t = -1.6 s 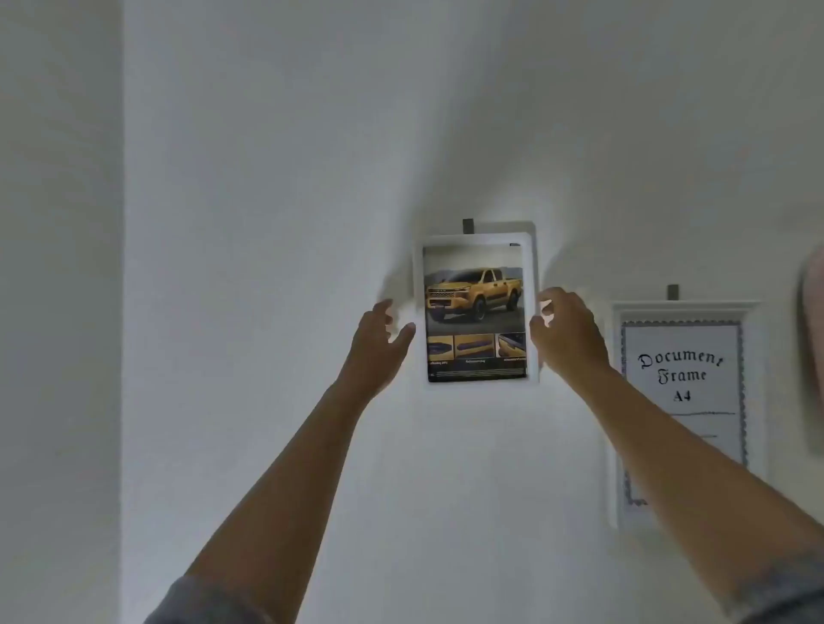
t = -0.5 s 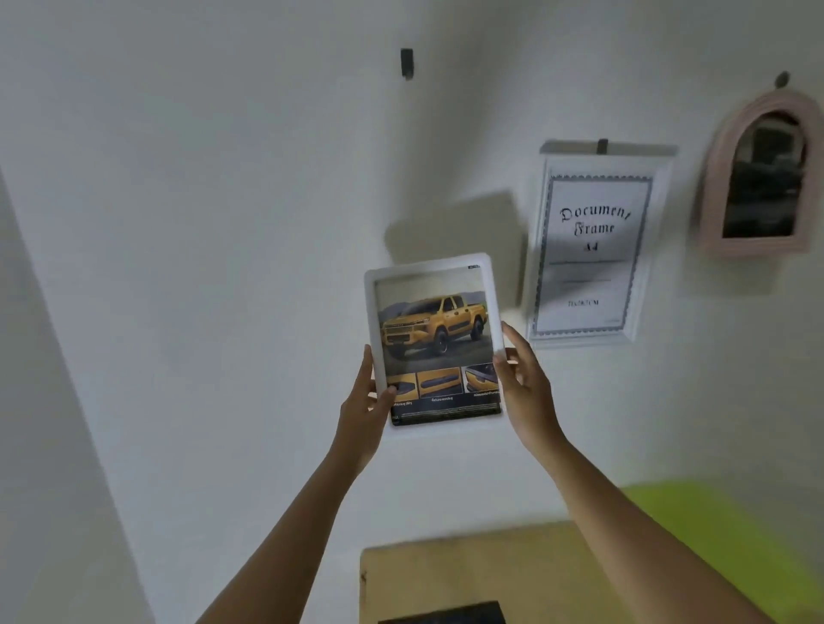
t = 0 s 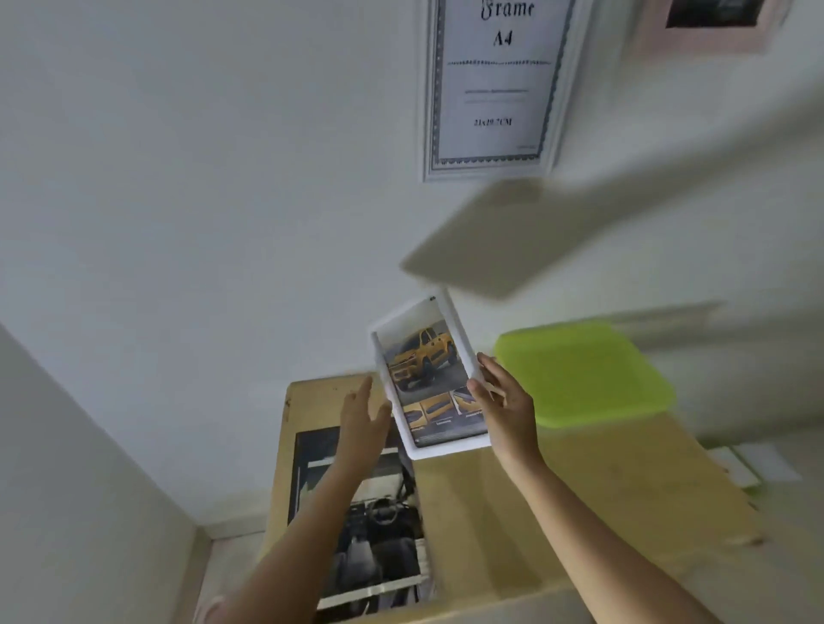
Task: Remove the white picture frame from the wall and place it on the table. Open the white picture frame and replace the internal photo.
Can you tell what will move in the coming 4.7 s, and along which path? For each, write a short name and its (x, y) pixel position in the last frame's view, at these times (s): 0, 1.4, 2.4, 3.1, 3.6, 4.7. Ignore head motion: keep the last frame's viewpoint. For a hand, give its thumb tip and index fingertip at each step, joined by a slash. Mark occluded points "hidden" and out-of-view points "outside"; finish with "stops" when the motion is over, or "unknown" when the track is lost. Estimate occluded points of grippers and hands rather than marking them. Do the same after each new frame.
white picture frame: (431, 376) (488, 526) (508, 515) (510, 514) (507, 514) (507, 508)
brown frame backing board: hidden (487, 525) (507, 515) stops
left hand: (392, 400)/(372, 375) (424, 479)/(417, 463) (446, 488)/(437, 474) (517, 544)/(450, 499) (523, 599)/(450, 508) (525, 590)/(449, 508)
right hand: (472, 386)/(480, 358) (532, 507)/(518, 487) (553, 502)/(551, 489) (540, 478)/(527, 466) (457, 464)/(441, 452) (439, 462)/(443, 457)

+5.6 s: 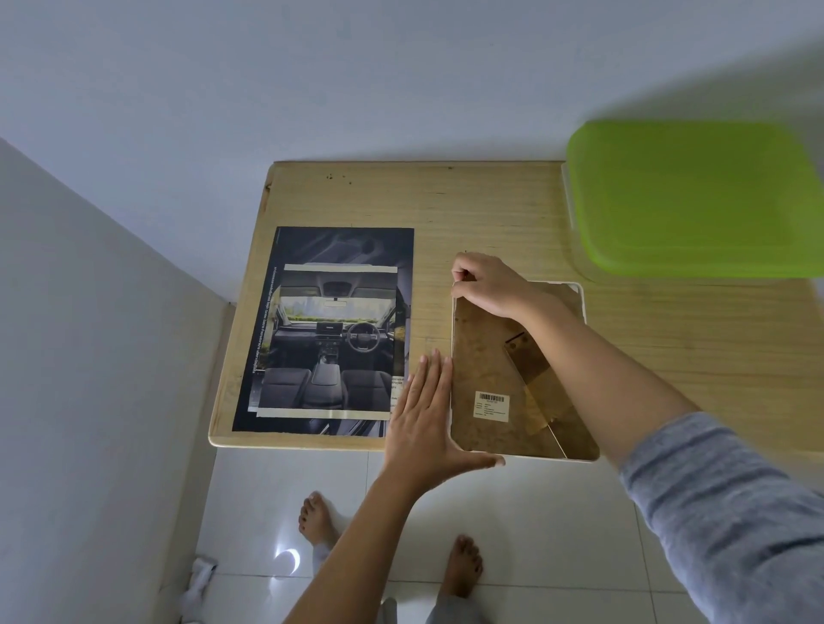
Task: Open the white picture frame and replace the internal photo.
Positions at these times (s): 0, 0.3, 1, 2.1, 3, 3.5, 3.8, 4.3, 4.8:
brown frame backing board: (521, 371) (523, 371) (526, 371) (525, 369) (522, 364) (523, 364) (524, 362) (519, 349) (592, 388)
right hand: (457, 290)/(464, 288) (457, 293)/(464, 291) (463, 296)/(463, 288) (462, 294)/(465, 290) (502, 346)/(524, 320) (513, 347)/(528, 332) (512, 349)/(529, 334) (510, 336)/(526, 325) (590, 374)/(607, 356)

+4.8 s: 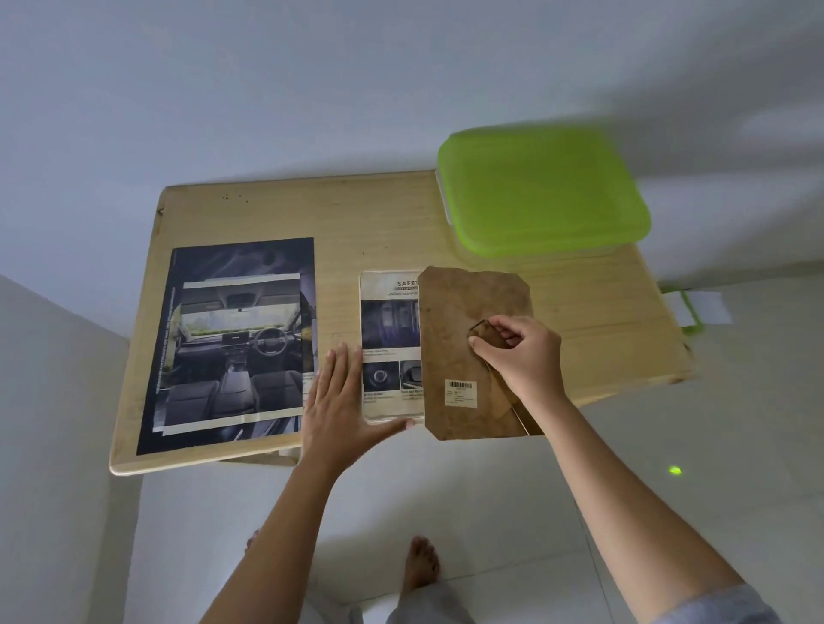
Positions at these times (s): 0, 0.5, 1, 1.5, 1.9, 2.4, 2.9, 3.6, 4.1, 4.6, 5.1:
white picture frame: (418, 345) (418, 345) (418, 345) (420, 345) (394, 348) (401, 348) stops
brown frame backing board: (480, 354) (556, 353) (539, 347) (525, 344) stops
yellow truck photo with SAFETY page on reverse: (397, 344) (397, 344) (397, 344) (397, 344) (399, 358) (390, 359) (374, 355) (373, 349) (382, 352) (388, 348) (387, 344)
left hand: (415, 419)/(353, 342) (415, 422)/(356, 344) (412, 419)/(352, 342) (406, 426)/(354, 353) (394, 430)/(336, 364) (385, 425)/(337, 363) stops
right hand: (471, 339)/(483, 322) (548, 337)/(551, 318) (502, 333)/(507, 314) (463, 362)/(475, 329) (435, 361)/(453, 323) (396, 382)/(442, 343) (394, 385)/(451, 348) (400, 388)/(425, 361) (408, 389)/(448, 359) (403, 383)/(453, 358) (406, 384)/(423, 364)

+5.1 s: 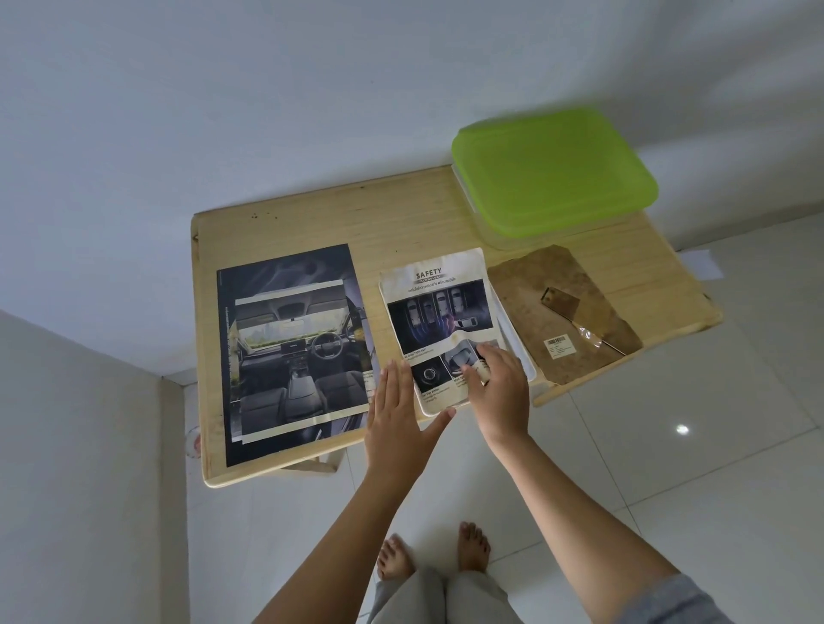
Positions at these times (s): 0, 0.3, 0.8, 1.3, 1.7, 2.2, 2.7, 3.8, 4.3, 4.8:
yellow truck photo with SAFETY page on reverse: (449, 328) (456, 318) (473, 312) (569, 316) (604, 300) (653, 291) stops
car interior photo with dark truck on reverse: (299, 358) (299, 358) (299, 358) (299, 358) (299, 358) (299, 358) (299, 358) (296, 346) (370, 279) (440, 274)
left hand: (451, 407)/(399, 356) (451, 406)/(398, 357) (447, 402)/(400, 353) (441, 402)/(399, 361) (442, 401)/(399, 360) (443, 403)/(399, 362) (394, 379)/(378, 361) (269, 396)/(244, 368) (374, 235)/(327, 198) (390, 243)/(375, 204)
right hand: (464, 365)/(475, 345) (476, 352)/(485, 327) (504, 345)/(507, 321) (613, 346)/(611, 329) (581, 317)/(576, 295) (637, 311)/(621, 289) (541, 309)/(528, 287) (339, 361)/(345, 325) (406, 308)/(395, 270) (457, 309)/(440, 285)

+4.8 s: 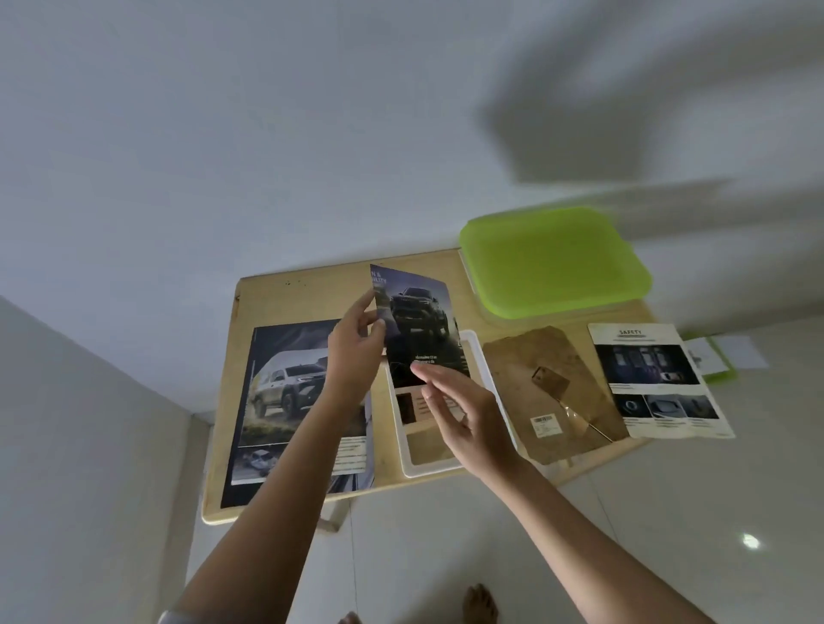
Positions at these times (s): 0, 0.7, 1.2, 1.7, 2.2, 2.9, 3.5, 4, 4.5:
brown frame backing board: (552, 392) (552, 392) (552, 392) (552, 392) (552, 392) (550, 388) (463, 396) (440, 397) (438, 396)
car interior photo with dark truck on reverse: (422, 350) (449, 411) (445, 412) (445, 403) (447, 399) (445, 397) (445, 397) hidden hidden
left hand: (380, 321)/(373, 288) (396, 394)/(388, 371) (404, 399)/(385, 377) (416, 400)/(386, 376) (440, 426)/(398, 390) (444, 466)/(399, 404) (425, 470)/(389, 410) stops
right hand: (425, 384)/(415, 361) (484, 398)/(484, 374) (479, 410)/(477, 384) (453, 427)/(453, 399) (521, 382)/(529, 359) (540, 378)/(549, 364) (450, 377)/(459, 371) (432, 381)/(442, 373) (433, 388)/(441, 375)

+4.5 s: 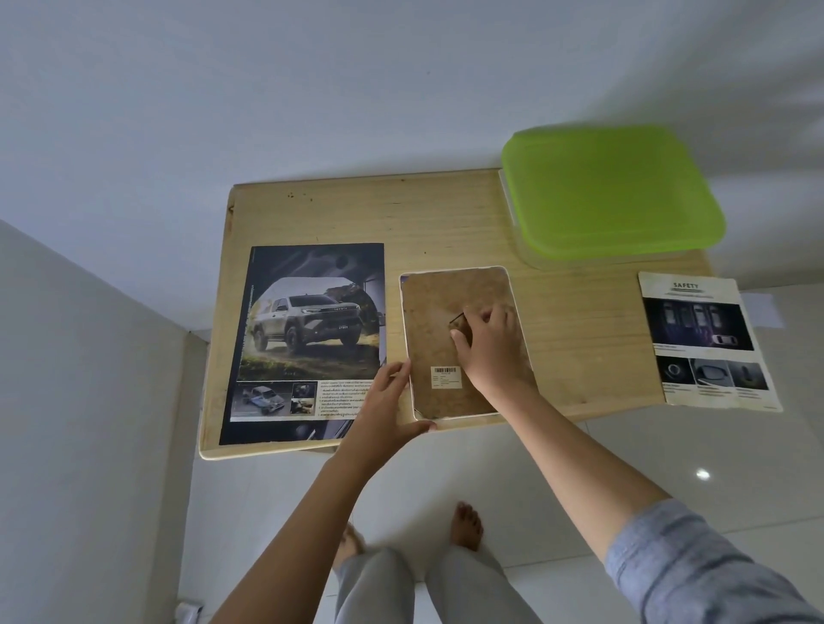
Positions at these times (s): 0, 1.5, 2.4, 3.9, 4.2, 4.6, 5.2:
left hand: (438, 421)/(409, 354) (445, 370)/(408, 322) (444, 386)/(405, 329) (501, 396)/(406, 343) (501, 395)/(407, 344) (494, 392)/(407, 342) (453, 390)/(407, 346)
right hand: (457, 333)/(467, 319) (504, 329)/(511, 296) (483, 381)/(518, 319) (530, 373)/(521, 338) (528, 373)/(520, 338) (528, 373)/(520, 338) (530, 364)/(524, 332)

